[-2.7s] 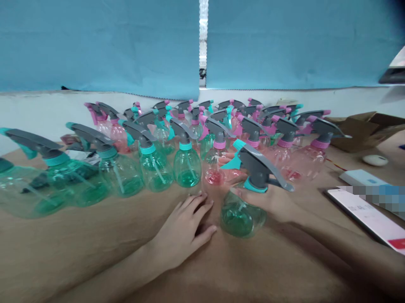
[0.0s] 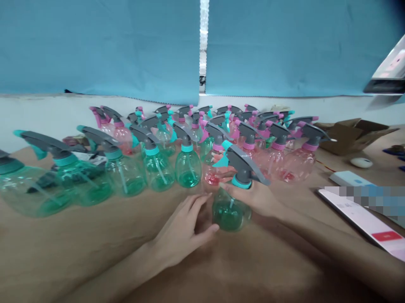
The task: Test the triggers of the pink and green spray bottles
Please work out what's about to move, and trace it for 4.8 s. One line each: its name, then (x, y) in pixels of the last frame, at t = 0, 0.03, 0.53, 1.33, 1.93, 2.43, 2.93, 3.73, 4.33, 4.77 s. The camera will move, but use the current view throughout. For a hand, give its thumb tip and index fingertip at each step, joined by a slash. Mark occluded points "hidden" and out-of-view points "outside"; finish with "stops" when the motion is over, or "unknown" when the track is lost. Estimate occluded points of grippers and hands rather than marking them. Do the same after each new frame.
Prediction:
green spray bottle: (233, 199) (231, 199) (119, 247) (7, 201) (19, 194) (18, 201) stops
green spray bottle: (32, 187) (32, 187) (32, 187) (31, 199) (42, 195) (15, 249) (146, 248) (239, 215) stops
left hand: (214, 226)/(213, 196) (214, 227)/(212, 196) (100, 287)/(69, 246) outside outside outside outside/(125, 237) (240, 243)/(230, 196) (208, 225)/(210, 198) (210, 227)/(211, 200)
right hand: (220, 184)/(218, 184) (217, 184)/(216, 185) outside/(7, 235) outside/(21, 184) outside/(43, 181) outside/(25, 225) outside/(148, 234) (230, 196)/(224, 175) (230, 196)/(211, 172) (233, 197)/(214, 172)

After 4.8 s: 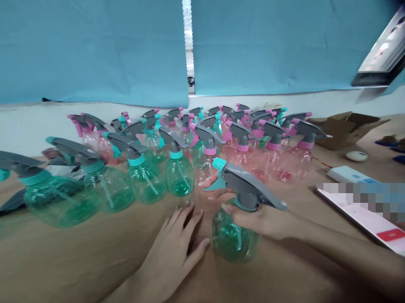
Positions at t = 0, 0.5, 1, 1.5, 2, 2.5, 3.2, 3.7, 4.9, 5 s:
right hand: (228, 209)/(204, 182) (226, 209)/(220, 210) (232, 213)/(232, 219) (227, 207)/(209, 199) (223, 206)/(212, 207) (224, 205)/(226, 211) (223, 205)/(221, 206) (227, 210)/(223, 211) (223, 200)/(218, 203) (224, 201)/(218, 204)

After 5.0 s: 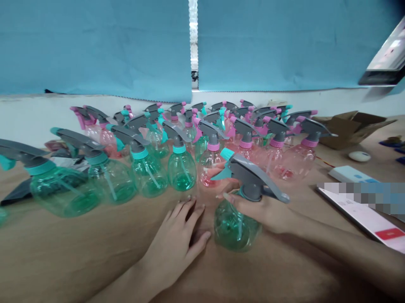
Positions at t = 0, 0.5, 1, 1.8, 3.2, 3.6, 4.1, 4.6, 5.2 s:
left hand: (206, 233)/(205, 207) (206, 233)/(205, 208) (192, 270)/(193, 233) outside/(166, 263) unknown
right hand: (226, 195)/(220, 198) (227, 197)/(218, 195) (230, 198)/(217, 178) (228, 198)/(215, 170) (225, 196)/(215, 190) (224, 197)/(211, 178) (224, 196)/(216, 182) (225, 196)/(214, 193) (225, 197)/(214, 193)

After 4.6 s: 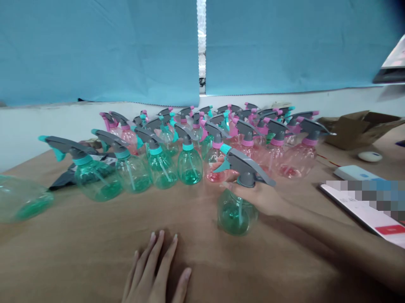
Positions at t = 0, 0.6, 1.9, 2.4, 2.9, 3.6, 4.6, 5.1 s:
green spray bottle: (239, 202) (238, 202) (238, 210) (233, 215) (234, 215) (234, 215) (236, 222) (224, 257)
right hand: (226, 184)/(216, 181) (226, 184)/(217, 181) (220, 191)/(214, 188) (214, 206)/(208, 193) (213, 207)/(202, 191) (218, 200)/(206, 191) (230, 211)/(214, 195) (205, 240)/(195, 193)

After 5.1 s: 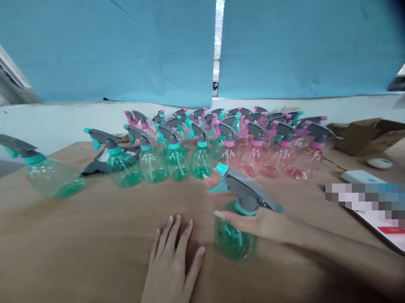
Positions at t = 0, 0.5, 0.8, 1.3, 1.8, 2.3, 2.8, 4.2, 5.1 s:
green spray bottle: (238, 225) (241, 226) (208, 229) (80, 207) (85, 185) (90, 180) (91, 175) stops
green spray bottle: (123, 165) (123, 165) (123, 165) (123, 165) (123, 165) (123, 165) (123, 174) (148, 196) (239, 200)
left hand: (196, 250)/(192, 224) (188, 259)/(184, 226) (145, 255)/(143, 224) (83, 274)/(80, 250) (82, 275)/(80, 250) (82, 276)/(81, 251) (90, 267)/(88, 244) (141, 221)/(134, 193) (242, 222)/(232, 192)
right hand: (221, 215)/(214, 177) (241, 237)/(236, 194) (203, 251)/(208, 225) (41, 218)/(77, 186) (60, 190)/(83, 165) (70, 181)/(88, 159) (101, 181)/(110, 170) (122, 216)/(145, 186) unknown

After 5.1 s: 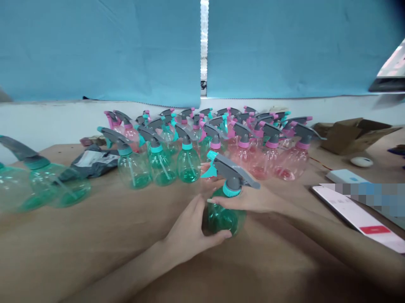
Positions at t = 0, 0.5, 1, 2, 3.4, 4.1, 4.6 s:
green spray bottle: (226, 206) (226, 200) (228, 196) stops
left hand: (227, 233)/(218, 200) (210, 235)/(208, 199) (206, 228)/(207, 201) stops

